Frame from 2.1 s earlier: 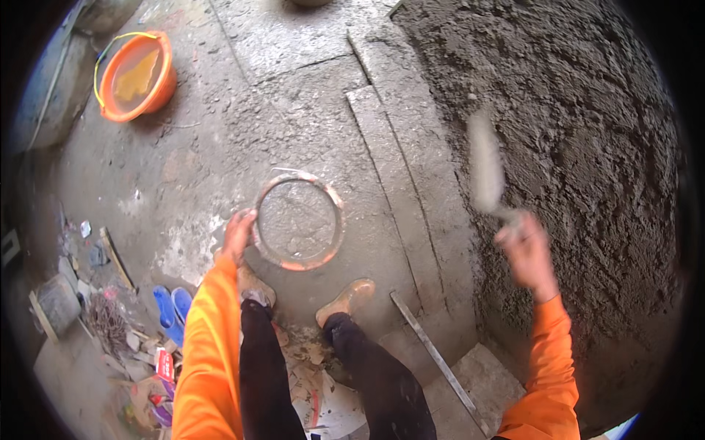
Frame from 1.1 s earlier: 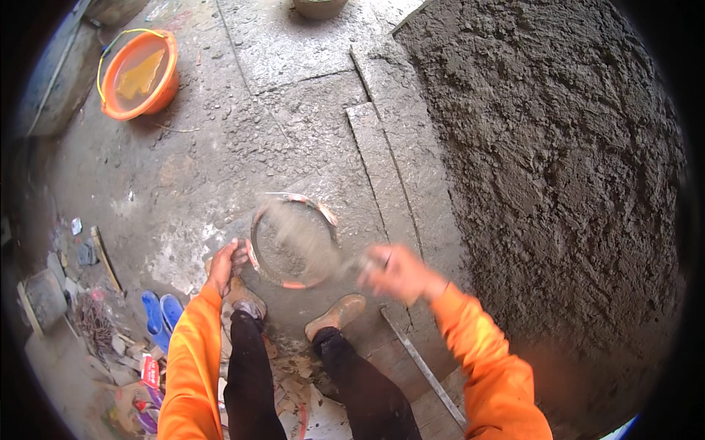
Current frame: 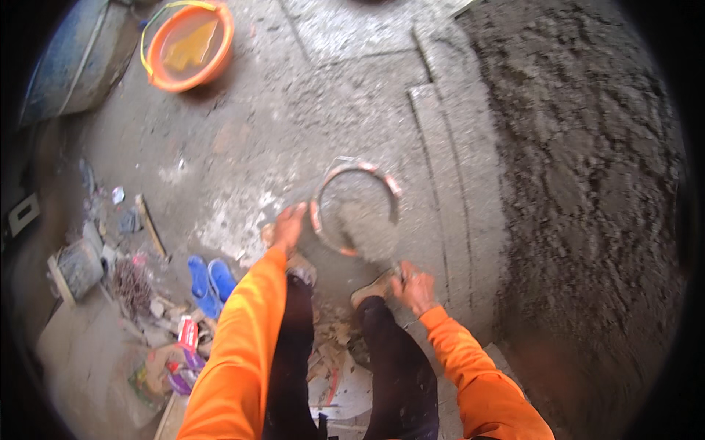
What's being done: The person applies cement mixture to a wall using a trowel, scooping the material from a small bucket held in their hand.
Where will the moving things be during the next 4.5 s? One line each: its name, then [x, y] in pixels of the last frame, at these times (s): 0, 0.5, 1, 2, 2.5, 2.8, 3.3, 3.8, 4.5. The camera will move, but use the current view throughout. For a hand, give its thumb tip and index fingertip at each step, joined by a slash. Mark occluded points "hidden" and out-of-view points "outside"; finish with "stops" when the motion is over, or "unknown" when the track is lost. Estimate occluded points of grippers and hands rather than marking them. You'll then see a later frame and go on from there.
cement-stained orange bucket: [356, 209] [356, 209] [371, 214] [222, 180] [366, 142] [370, 118] [243, 178] [310, 196] [331, 228]
wooden-handled trowel: [373, 235] [476, 82] [395, 225] [526, 36] [388, 173] [411, 167] [628, 68] [363, 237] [558, 234]
left hand: [302, 204]/[302, 205] [290, 201]/[283, 200] [335, 220]/[341, 203] [195, 230]/[188, 214] [306, 187]/[290, 156] [298, 174]/[291, 149] [200, 238]/[185, 201] [240, 255]/[223, 209] [273, 278]/[250, 232]
right hand: [394, 281]/[402, 270] [500, 112]/[498, 115] [396, 253]/[402, 243] [534, 65]/[537, 67] [408, 195]/[413, 175] [481, 267]/[489, 230] [657, 148]/[651, 127] [390, 297]/[403, 264] [581, 306]/[586, 282]

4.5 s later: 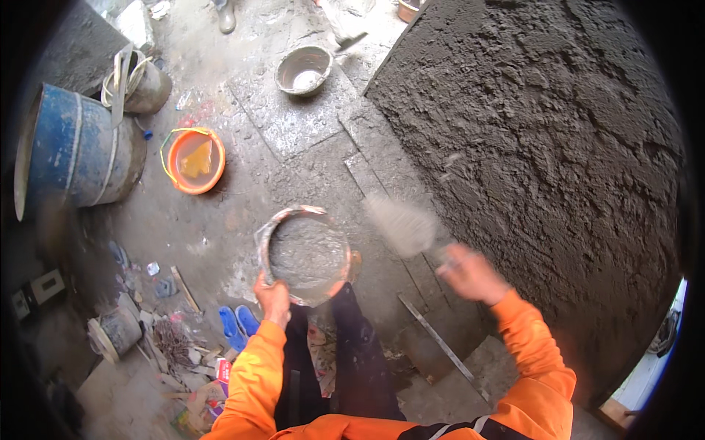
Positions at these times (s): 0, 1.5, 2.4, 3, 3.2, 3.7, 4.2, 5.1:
cement-stained orange bucket: [304, 255] [360, 288] [353, 297] [344, 306] [333, 310] [358, 309] [376, 301] [370, 313]
wooden-handled trowel: [408, 230] [366, 296] [372, 289] [347, 315] [355, 311] [395, 297] [378, 302] [402, 306]
left hand: [281, 283]/[268, 265] [337, 314]/[328, 297] [332, 318]/[319, 299] [324, 328]/[310, 316] [318, 333]/[300, 324] [340, 331]/[330, 318] [355, 320]/[348, 306] [349, 330]/[340, 313]
right hand: [445, 264]/[444, 249] [394, 326]/[395, 311] [382, 305]/[382, 293] [372, 336]/[374, 322] [389, 330]/[386, 322] [423, 318]/[423, 305] [392, 323]/[400, 315] [426, 331]/[426, 319]

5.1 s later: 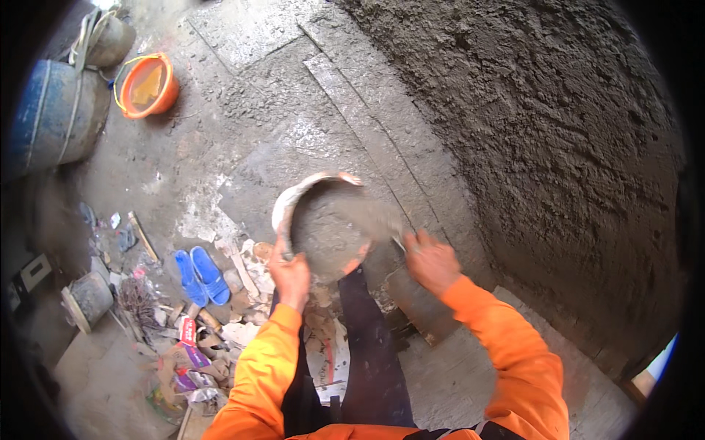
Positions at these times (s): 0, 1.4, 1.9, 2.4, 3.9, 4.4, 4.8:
cement-stained orange bucket: [324, 225] [330, 238] [368, 208] [318, 231] [332, 225] [270, 264] [211, 273]
wooden-handled trowel: [374, 220] [404, 232] [378, 244] [341, 249] [354, 261] [443, 270] [309, 261]
left hand: [299, 256]/[286, 232] [311, 269]/[297, 251] [334, 254]/[326, 212] [293, 263]/[280, 246] [300, 263]/[282, 238] [245, 290]/[232, 279] [188, 302]/[159, 240]
right hand: [414, 258]/[413, 239] [444, 271]/[440, 251] [382, 263]/[385, 247] [381, 279]/[385, 263] [396, 298]/[396, 277] [478, 320]/[477, 297] [342, 311]/[355, 270]

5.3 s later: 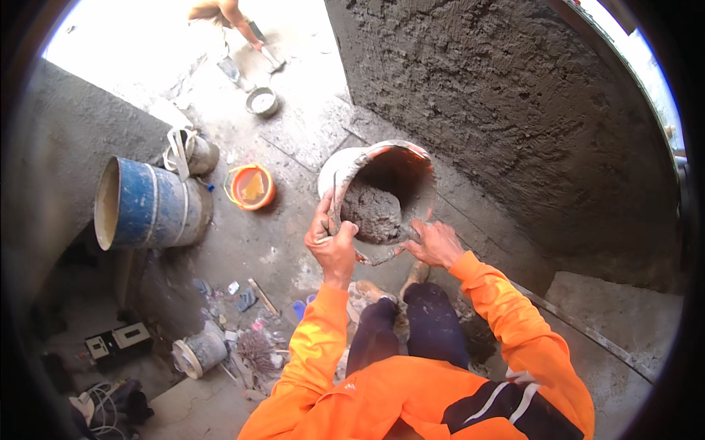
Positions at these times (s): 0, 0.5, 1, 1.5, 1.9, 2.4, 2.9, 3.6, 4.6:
cement-stained orange bucket: [378, 198] [370, 260] [392, 225] [402, 155] [342, 122] [325, 95] [282, 96] [295, 81] [292, 31]
wooden-handled trowel: [379, 218] [419, 237] [452, 234] [412, 186] [375, 179] [347, 111] [452, 261] [298, 97] [292, 62]
left hand: [347, 225]/[337, 226] [345, 278]/[337, 269] [372, 248]/[359, 226] [366, 169]/[354, 174] [310, 132]/[293, 133] [287, 102]/[276, 100] [249, 90]/[244, 85] [268, 70]/[269, 64] [270, 24]/[265, 21]
right hand: [407, 246]/[415, 229] [457, 245]/[455, 244] [494, 253]/[490, 247] [434, 211]/[439, 188] [396, 183]/[400, 187] [356, 170]/[349, 158] [414, 230]/[427, 237] [291, 109]/[303, 106] [282, 80]/[286, 81]

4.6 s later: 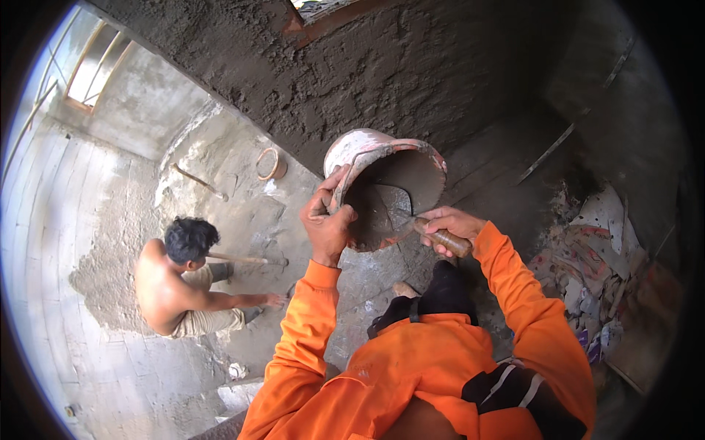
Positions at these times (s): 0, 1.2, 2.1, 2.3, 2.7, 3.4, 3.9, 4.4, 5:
cement-stained orange bucket: [387, 187] [323, 277] [357, 190] [332, 229] [310, 272] [319, 226] [319, 207] [334, 211] [310, 309]
wooden-handled trowel: [399, 213] [382, 157] [363, 220] [429, 173] [500, 138] [335, 239] [340, 229] [344, 248] [492, 161]
left hand: [347, 208]/[337, 211] [288, 288]/[286, 280] [314, 210]/[314, 210] [287, 247]/[289, 244] [271, 292]/[269, 285] [283, 246]/[283, 250] [284, 229]/[280, 237] [311, 237]/[303, 241] [288, 319]/[291, 317]
right hand: [426, 229]/[413, 231] [379, 197]/[387, 182] [419, 239]/[388, 241] [464, 221]/[439, 203] [453, 144]/[469, 140] [379, 265]/[359, 242] [380, 254]/[363, 225] [374, 270]/[358, 259] [475, 209]/[479, 186]

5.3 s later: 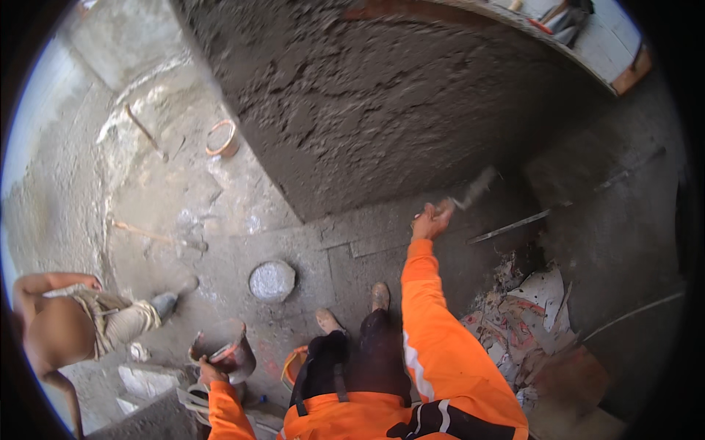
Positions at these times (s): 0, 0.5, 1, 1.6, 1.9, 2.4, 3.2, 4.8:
cement-stained orange bucket: [224, 351] [224, 330] [236, 321] stops
wooden-handled trowel: [473, 192] [364, 307] [369, 293] [407, 310] [419, 306] [450, 282] [442, 281] [441, 284]
gray mortar basin: [272, 280] [272, 280] [272, 280] [306, 284] [358, 282] [438, 273] stops
left hand: [200, 360]/[206, 357] [228, 346]/[234, 347] [242, 312]/[252, 311] [292, 282]/[293, 293] [355, 295]/[343, 285] [429, 265]/[427, 271] [359, 255]/[351, 253] [452, 292]/[445, 295]
right hand: [423, 212]/[444, 206] [377, 335]/[378, 325] [376, 319]/[378, 312] [402, 338]/[403, 336] [415, 330]/[419, 327] [444, 299]/[451, 292] [438, 300]/[438, 301] [442, 301]/[440, 304]

